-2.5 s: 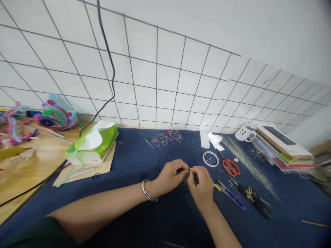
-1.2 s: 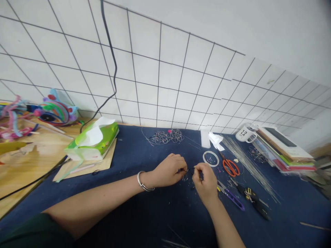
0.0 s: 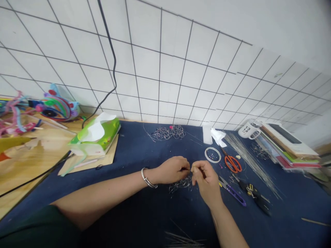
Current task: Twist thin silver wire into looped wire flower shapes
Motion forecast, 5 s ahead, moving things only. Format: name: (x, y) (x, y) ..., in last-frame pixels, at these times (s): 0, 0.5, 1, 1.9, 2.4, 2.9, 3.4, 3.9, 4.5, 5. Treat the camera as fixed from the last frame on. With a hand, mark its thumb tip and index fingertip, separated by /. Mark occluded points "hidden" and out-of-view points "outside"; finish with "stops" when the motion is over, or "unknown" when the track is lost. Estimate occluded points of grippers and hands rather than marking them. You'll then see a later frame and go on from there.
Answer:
looped silver wire flower: (182, 181) (186, 173) (187, 170) (194, 163) (194, 163) (194, 162) (193, 161) (192, 158) (192, 161) (192, 161)
left hand: (190, 172)/(189, 176) (188, 159)/(187, 163) (187, 159)/(186, 163) (191, 174)/(192, 164) (195, 177)/(194, 162) (192, 167)/(191, 161) (188, 161)/(188, 159) (187, 159)/(187, 157) (188, 162)/(188, 159) (187, 157)/(187, 156)
right hand: (197, 168)/(195, 168) (200, 164)/(198, 162) (188, 175)/(189, 165) (196, 165)/(200, 160) (195, 168)/(198, 161) (196, 166)/(199, 162) (199, 165)/(203, 164) (202, 164)/(197, 157) (200, 165)/(197, 156) (198, 166)/(196, 160)

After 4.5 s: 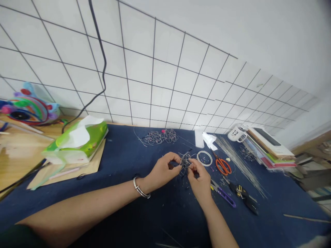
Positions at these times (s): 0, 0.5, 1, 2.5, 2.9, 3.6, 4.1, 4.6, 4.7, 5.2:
left hand: (180, 166)/(180, 163) (179, 161)/(180, 161) (180, 162)/(178, 163) (180, 165)/(179, 165) (178, 165)/(178, 167) (176, 163)/(178, 163) (175, 164)/(185, 160) (179, 166)/(185, 166) (179, 168)/(187, 168) (178, 170)/(188, 166)
right hand: (192, 170)/(190, 161) (190, 171)/(188, 164) (191, 169)/(189, 164) (189, 172)/(183, 168) (190, 170)/(187, 166) (192, 167)/(193, 166) (192, 168)/(192, 168) (191, 168)/(191, 169) (191, 168)/(192, 169) (187, 169)/(189, 165)

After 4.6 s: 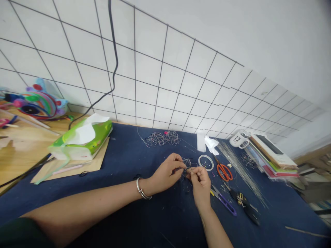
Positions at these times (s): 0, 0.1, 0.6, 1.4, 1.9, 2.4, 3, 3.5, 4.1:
looped silver wire flower: (187, 169) (187, 169) (187, 166) (187, 164) (187, 164) (187, 166) (190, 166) (190, 168) (188, 162)
left hand: (182, 170)/(188, 170) (181, 171)/(190, 172) (181, 174)/(191, 170) (179, 168)/(182, 165) (179, 167)/(181, 164) (179, 170)/(182, 166) (187, 177)/(184, 174) (185, 172)/(183, 169) (181, 169)/(183, 167)
right hand: (193, 172)/(194, 173) (193, 172)/(194, 173) (189, 173)/(192, 169) (192, 173)/(193, 167) (190, 174)/(192, 168) (190, 174)/(193, 173) (189, 175)/(189, 166) (194, 174)/(189, 170) (189, 176)/(186, 170)

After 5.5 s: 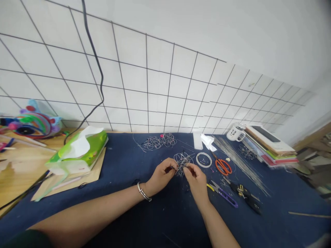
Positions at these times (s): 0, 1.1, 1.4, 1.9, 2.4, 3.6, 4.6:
looped silver wire flower: (183, 163) (183, 174) (182, 165) (180, 168) (181, 167) (184, 175) (185, 175)
left hand: (175, 170)/(177, 170) (180, 175)/(180, 173) (173, 162)/(173, 162) (170, 164)/(172, 162) (170, 162)/(169, 163) (173, 160)/(172, 165) (180, 180)/(183, 173)
right hand: (186, 170)/(187, 165) (184, 172)/(183, 172) (194, 167)/(195, 168) (196, 166)/(195, 168) (197, 166)/(196, 167) (196, 166)/(197, 168) (191, 170)/(190, 165)

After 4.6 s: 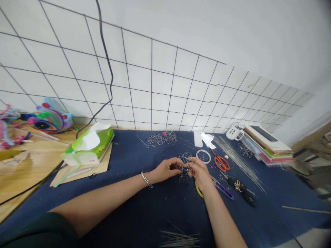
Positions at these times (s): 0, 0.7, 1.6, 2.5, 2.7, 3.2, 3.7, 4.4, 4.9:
looped silver wire flower: (185, 167) (187, 163) (185, 159) (185, 159) (184, 163) (185, 158) (184, 158) (180, 163) (181, 160)
left hand: (181, 172)/(184, 166) (178, 168)/(180, 164) (174, 165)/(177, 166) (178, 162)/(176, 158) (181, 167)/(178, 162) (175, 156)/(174, 153) (175, 154)/(173, 152) (177, 158)/(175, 157) (173, 153)/(171, 152)
right hand: (192, 164)/(190, 159) (197, 162)/(196, 158) (197, 163)/(198, 162) (191, 163)/(191, 157) (185, 168)/(185, 159) (198, 162)/(196, 157) (194, 164)/(194, 159) (185, 168)/(183, 160) (192, 165)/(193, 166)

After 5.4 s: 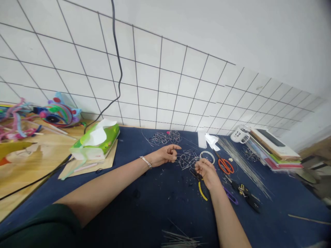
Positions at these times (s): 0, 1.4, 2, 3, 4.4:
looped silver wire flower: (187, 161) (184, 169) (187, 167) (181, 170) (182, 173)
left hand: (176, 160)/(181, 149) (182, 170)/(181, 164) (181, 168)/(185, 156) (169, 167)/(171, 169) (170, 177)/(173, 179)
right hand: (199, 162)/(199, 164) (193, 162)/(192, 164) (197, 161)/(197, 164) (193, 169)/(194, 172) (189, 171)/(193, 174)

